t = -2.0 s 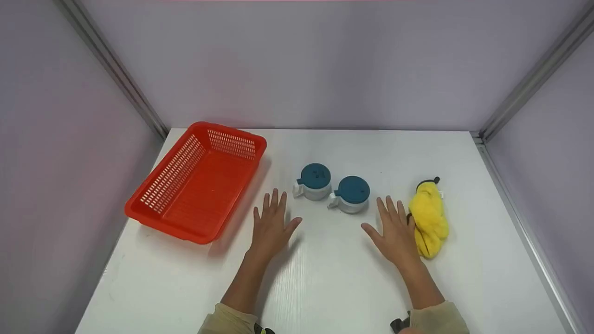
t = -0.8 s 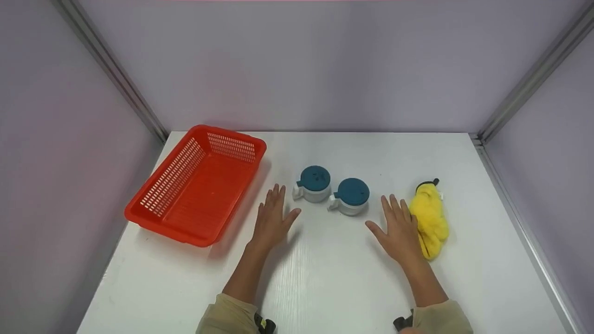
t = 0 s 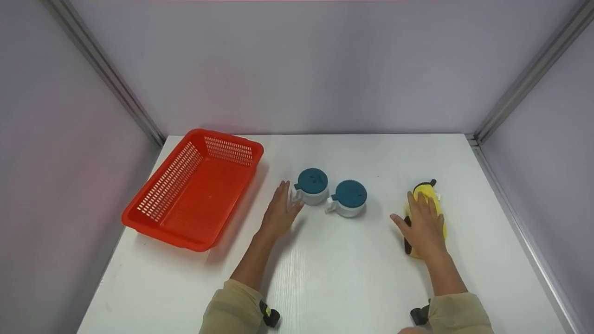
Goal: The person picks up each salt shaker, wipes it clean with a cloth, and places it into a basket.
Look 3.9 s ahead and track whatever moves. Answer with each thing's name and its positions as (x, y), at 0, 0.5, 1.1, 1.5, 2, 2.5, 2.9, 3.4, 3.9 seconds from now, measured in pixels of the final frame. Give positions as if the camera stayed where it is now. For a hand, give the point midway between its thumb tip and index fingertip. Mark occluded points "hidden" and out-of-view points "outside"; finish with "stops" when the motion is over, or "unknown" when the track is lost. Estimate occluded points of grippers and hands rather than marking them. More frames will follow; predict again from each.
white salt shaker with teal lid: (312, 186) (312, 186) (312, 186) (313, 187) (311, 189) (310, 191) (309, 195) stops
yellow and black cloth: (427, 215) (426, 219) (425, 222) (425, 222) (424, 224) (422, 226) (422, 228) (418, 230) (412, 233)
left hand: (293, 191) (296, 187) (299, 185) (298, 188) (298, 192) (299, 196) (298, 200) (298, 207) (296, 206)
right hand: (399, 204) (405, 212) (409, 214) (407, 214) (406, 217) (408, 222) stops

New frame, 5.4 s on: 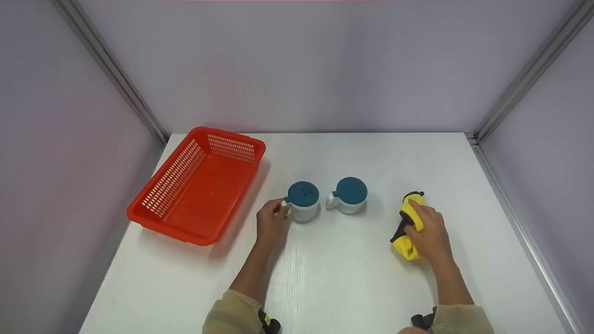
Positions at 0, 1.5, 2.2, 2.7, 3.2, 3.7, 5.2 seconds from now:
white salt shaker with teal lid: (303, 201) (314, 211) (319, 211) (327, 213) (332, 214) stops
yellow and black cloth: (407, 226) (384, 223) (366, 222) (358, 222) (356, 224) (355, 229) (359, 222)
left hand: (287, 204) (298, 213) (302, 214) (309, 215) (313, 217) (316, 218) (319, 217)
right hand: (408, 213) (384, 211) (371, 211) (363, 211) (359, 213) (353, 214) (359, 208)

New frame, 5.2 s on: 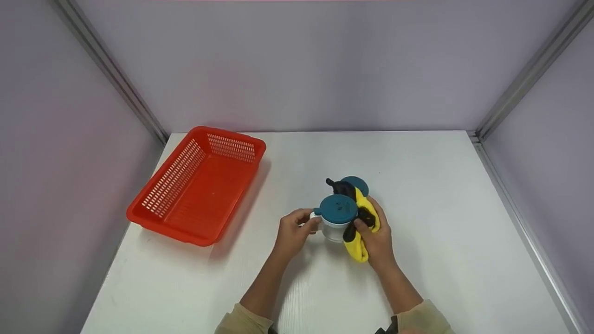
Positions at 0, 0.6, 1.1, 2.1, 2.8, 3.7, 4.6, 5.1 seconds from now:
yellow and black cloth: (360, 222) (359, 223) (355, 227) (349, 227) (345, 223) (346, 227) stops
left hand: (320, 217) (317, 218) (318, 219) (318, 220) (316, 221) (307, 221) (313, 222) (313, 230)
right hand: (360, 208) (358, 208) (351, 212) (346, 214) stops

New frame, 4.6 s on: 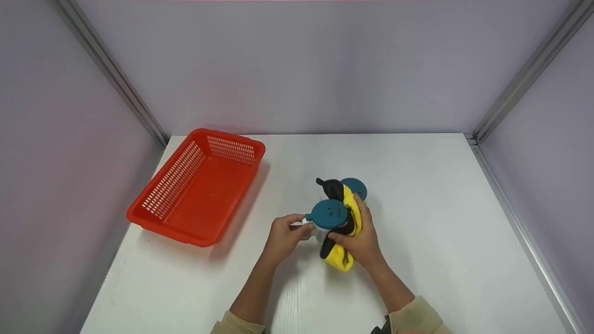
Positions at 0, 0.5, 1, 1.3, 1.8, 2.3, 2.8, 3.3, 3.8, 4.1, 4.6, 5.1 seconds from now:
yellow and black cloth: (346, 227) (347, 229) (346, 228) (341, 228) (341, 227) (341, 228) (341, 231) (348, 231) (347, 242) (347, 245) (342, 251) (330, 253)
right hand: (341, 213) (341, 215) (340, 216) (338, 217) (337, 217) (339, 215) (341, 214) (348, 211) (344, 214) (341, 216) (334, 221) (326, 228)

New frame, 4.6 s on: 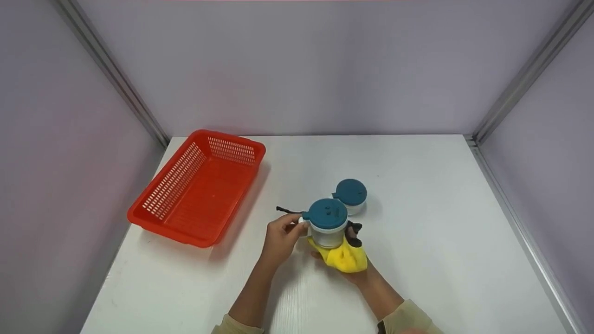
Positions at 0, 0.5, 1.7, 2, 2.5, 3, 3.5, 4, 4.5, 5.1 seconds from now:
yellow and black cloth: (343, 251) (331, 253) (323, 255) (325, 251) (342, 244) (348, 237) (339, 239) (339, 236) (344, 231) (348, 227)
right hand: (335, 222) (327, 229) (322, 235) (327, 234) (339, 226) (346, 217) (337, 221) (338, 220) (344, 216) (354, 211)

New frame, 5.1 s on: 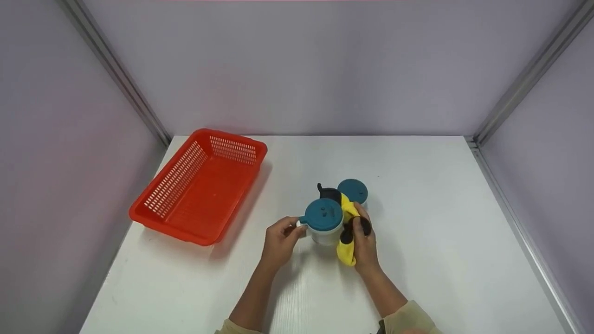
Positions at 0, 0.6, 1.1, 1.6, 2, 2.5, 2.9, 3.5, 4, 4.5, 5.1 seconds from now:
white salt shaker with teal lid: (324, 222) (327, 225) stops
right hand: (355, 210) (351, 211) (349, 213) (349, 213) (350, 214) (350, 213) (347, 209) (344, 207) (340, 205) (338, 205) (343, 202)

